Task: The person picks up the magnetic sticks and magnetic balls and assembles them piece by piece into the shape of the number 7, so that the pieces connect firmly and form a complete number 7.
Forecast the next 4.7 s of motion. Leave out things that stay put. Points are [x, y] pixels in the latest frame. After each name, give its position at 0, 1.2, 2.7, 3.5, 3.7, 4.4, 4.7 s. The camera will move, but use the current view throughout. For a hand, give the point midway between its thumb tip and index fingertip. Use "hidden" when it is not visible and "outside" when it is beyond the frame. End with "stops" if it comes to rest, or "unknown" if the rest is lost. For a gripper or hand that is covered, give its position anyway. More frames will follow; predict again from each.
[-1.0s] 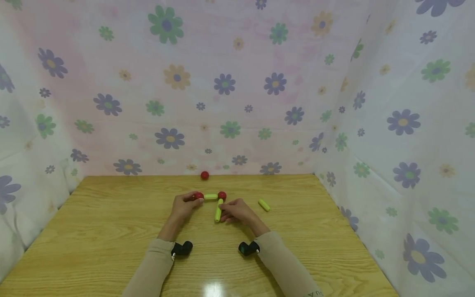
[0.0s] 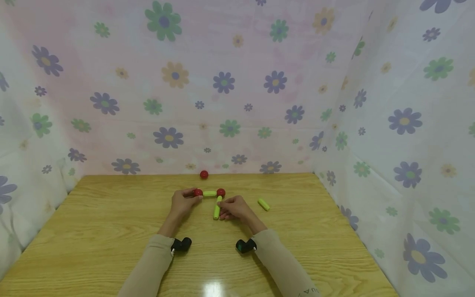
right hand: [222, 206] [228, 210] [271, 191] [269, 204] [267, 205] stops

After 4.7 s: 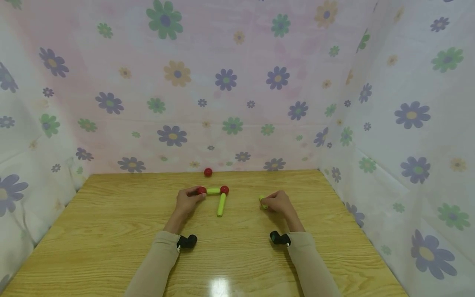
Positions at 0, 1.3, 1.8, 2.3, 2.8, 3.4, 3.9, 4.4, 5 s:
short green magnetic stick: [263, 202] [241, 214] [233, 218] [225, 221] [220, 224] stops
right hand: [267, 203] [246, 217] [238, 217] [229, 223] [223, 225] stops

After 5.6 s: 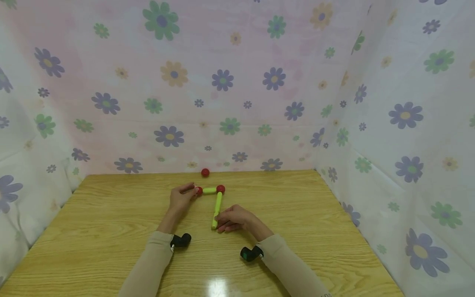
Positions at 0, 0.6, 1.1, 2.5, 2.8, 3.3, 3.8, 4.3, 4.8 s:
left hand: [200, 187] [195, 180] [197, 176] [205, 173] [205, 173] [205, 172] [206, 172] [209, 171] [210, 175]

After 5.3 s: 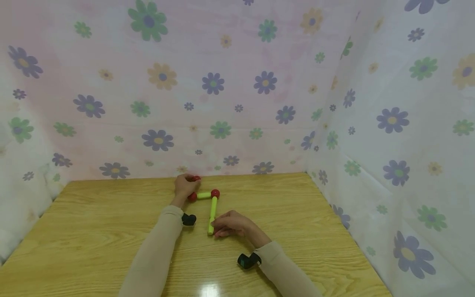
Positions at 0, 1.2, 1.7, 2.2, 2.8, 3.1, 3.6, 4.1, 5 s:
red magnetic ball: [197, 180] [182, 188] [181, 204] [181, 209] [189, 218] [195, 224] [197, 227] [200, 230] [202, 231]
left hand: [200, 180] [186, 188] [187, 205] [187, 209] [196, 218] [201, 225] [203, 227] [205, 230] [207, 233]

